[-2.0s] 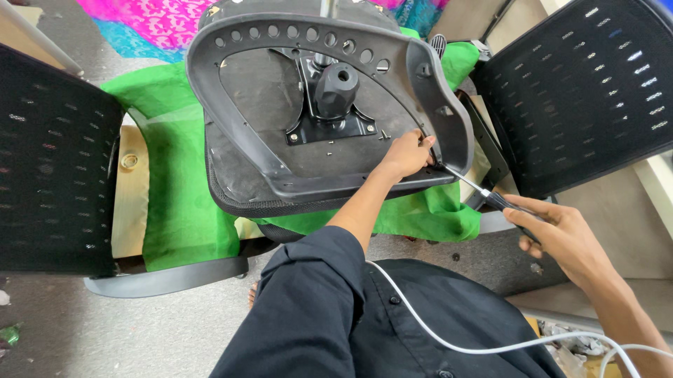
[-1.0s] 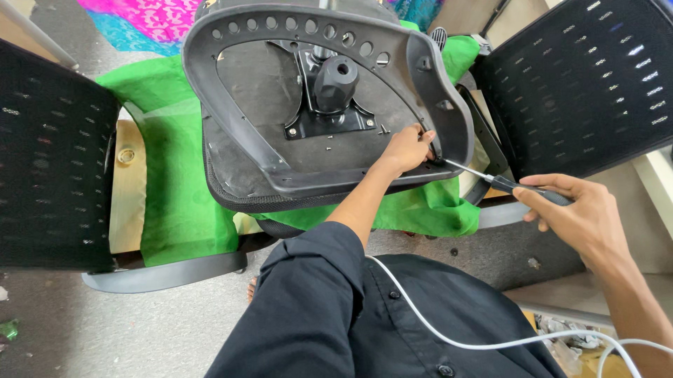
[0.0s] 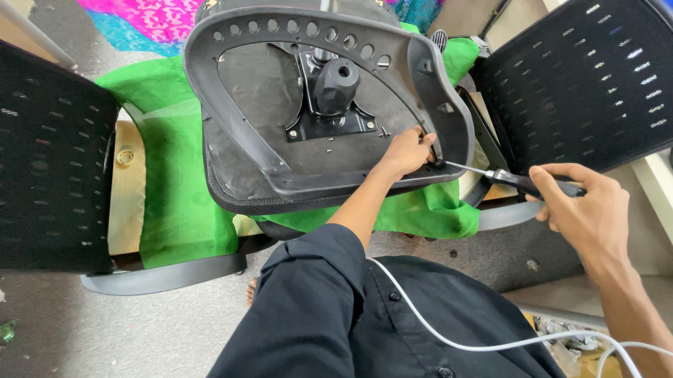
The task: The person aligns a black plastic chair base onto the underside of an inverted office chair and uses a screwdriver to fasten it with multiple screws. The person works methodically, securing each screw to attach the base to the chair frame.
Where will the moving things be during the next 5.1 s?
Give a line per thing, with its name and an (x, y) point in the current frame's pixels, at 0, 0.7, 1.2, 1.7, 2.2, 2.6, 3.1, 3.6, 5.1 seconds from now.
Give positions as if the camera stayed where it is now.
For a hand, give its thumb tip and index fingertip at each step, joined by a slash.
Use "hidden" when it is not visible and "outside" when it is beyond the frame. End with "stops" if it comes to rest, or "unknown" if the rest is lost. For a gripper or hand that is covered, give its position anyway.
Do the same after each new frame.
right hand: (537, 173)/(538, 173) (524, 200)/(540, 184) (520, 194)/(526, 196) (529, 197)/(541, 182) (532, 183)/(538, 184) (531, 197)/(548, 176) (539, 176)/(526, 192) (523, 206)/(528, 187) (522, 206)/(519, 194)

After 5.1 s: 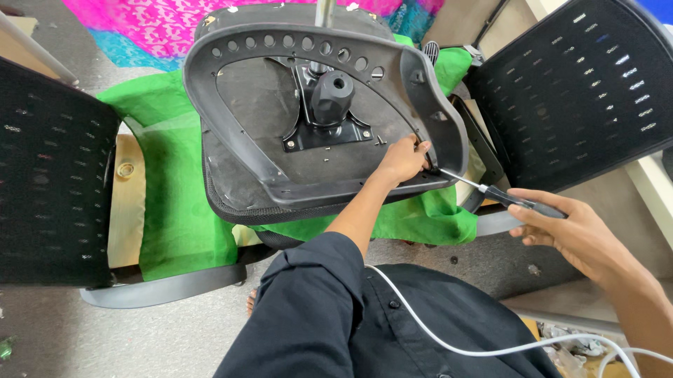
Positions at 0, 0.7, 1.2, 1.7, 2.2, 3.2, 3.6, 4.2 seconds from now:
right hand: (516, 210)/(514, 198) (520, 198)/(513, 199) (504, 214)/(510, 190) (524, 193)/(504, 196) (505, 209)/(504, 196) (499, 215)/(498, 203) (514, 204)/(498, 210) (510, 203)/(510, 195)

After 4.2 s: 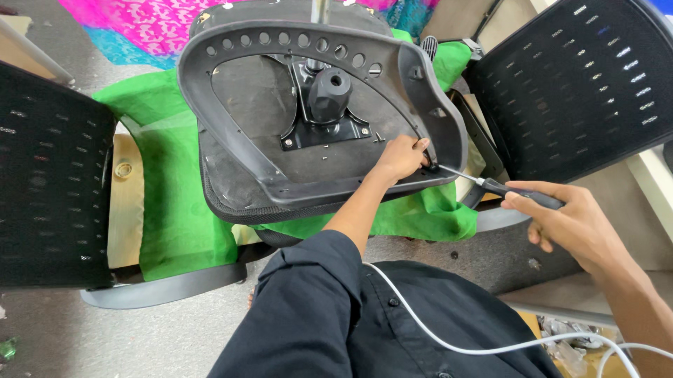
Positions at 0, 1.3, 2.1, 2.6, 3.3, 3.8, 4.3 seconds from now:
right hand: (512, 201)/(512, 192) (516, 194)/(516, 194) (521, 188)/(514, 198) (507, 205)/(515, 181) (509, 200)/(514, 186) (508, 200)/(510, 186) (508, 210)/(516, 192)

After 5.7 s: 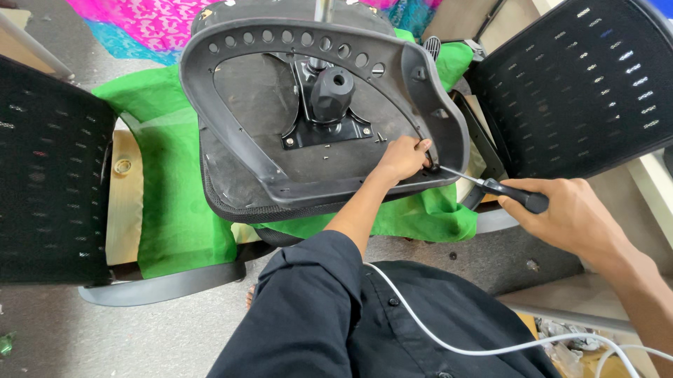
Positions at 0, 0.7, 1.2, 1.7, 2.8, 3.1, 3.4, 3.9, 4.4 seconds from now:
black-handled screwdriver: (492, 187) (497, 188) (492, 187) (496, 186) (497, 181) (496, 184) (503, 175) (442, 189) (446, 191)
left hand: (428, 141)/(425, 154) (428, 142)/(428, 150) (428, 142)/(426, 151) (428, 141)/(425, 152) (428, 143)/(425, 152) (430, 141)/(427, 153) (409, 152)/(408, 157) (331, 166)/(325, 150) (329, 152)/(330, 147)
right hand: (505, 203)/(509, 187) (509, 199)/(514, 197) (514, 205)/(512, 188) (516, 184)/(511, 188) (517, 183)/(512, 183) (513, 192)/(508, 184) (520, 188)/(520, 175) (454, 206)/(455, 191) (460, 208)/(461, 192)

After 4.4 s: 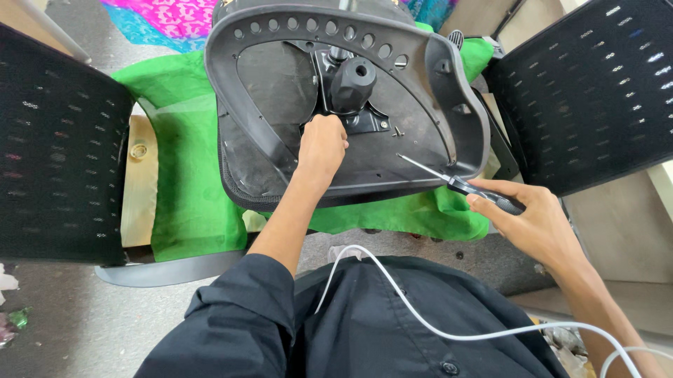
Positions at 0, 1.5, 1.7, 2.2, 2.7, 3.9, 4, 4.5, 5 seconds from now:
black-handled screwdriver: (460, 185) (449, 187) (449, 189) (446, 192) (445, 192) (462, 175) stops
small metal screw: hidden (374, 154) (375, 157) (375, 159) (377, 163) (392, 142) (392, 139) (395, 149) (396, 145)
left hand: (341, 142)/(343, 136) (367, 153)/(367, 151) (369, 156)/(368, 154) (368, 157)/(367, 157) (371, 162)/(369, 158) (373, 132)/(375, 124) (384, 124)/(389, 127) (389, 137)/(390, 150) (390, 140)/(392, 144)
right hand: (474, 202)/(475, 186) (466, 206)/(460, 189) (465, 206)/(459, 187) (466, 208)/(459, 190) (472, 205)/(459, 193) (485, 195)/(479, 178) (486, 193)/(479, 175) (484, 199)/(479, 183) (484, 199)/(480, 180)

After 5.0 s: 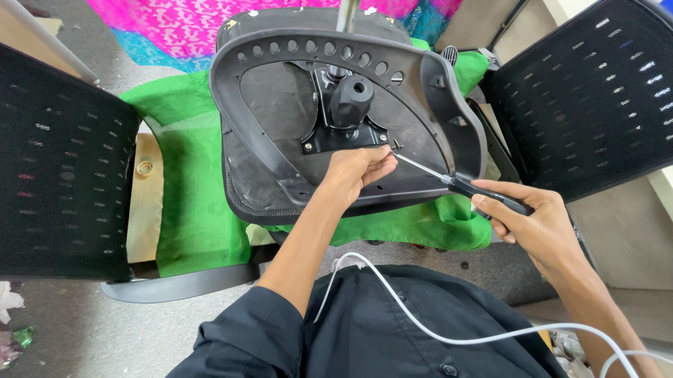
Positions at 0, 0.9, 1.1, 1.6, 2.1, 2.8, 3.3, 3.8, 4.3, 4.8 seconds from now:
black-handled screwdriver: (459, 185) (473, 136) (472, 121) (463, 102) (460, 99) (456, 112) (456, 107) (456, 103) (459, 91) (457, 91)
small metal screw: (392, 152) (407, 98) (405, 86) stops
left hand: (387, 148)/(389, 151) (394, 116)/(389, 108) (399, 104)/(390, 97) (407, 100)/(397, 92) stops
right hand: (479, 203)/(475, 185) (494, 160)/(492, 140) (491, 138)/(490, 120) (482, 112)/(481, 100) (478, 109)/(478, 99) (470, 141)/(474, 105) (468, 124)/(476, 108) (467, 118)/(474, 109) (481, 113)/(485, 80) (480, 82)/(486, 83)

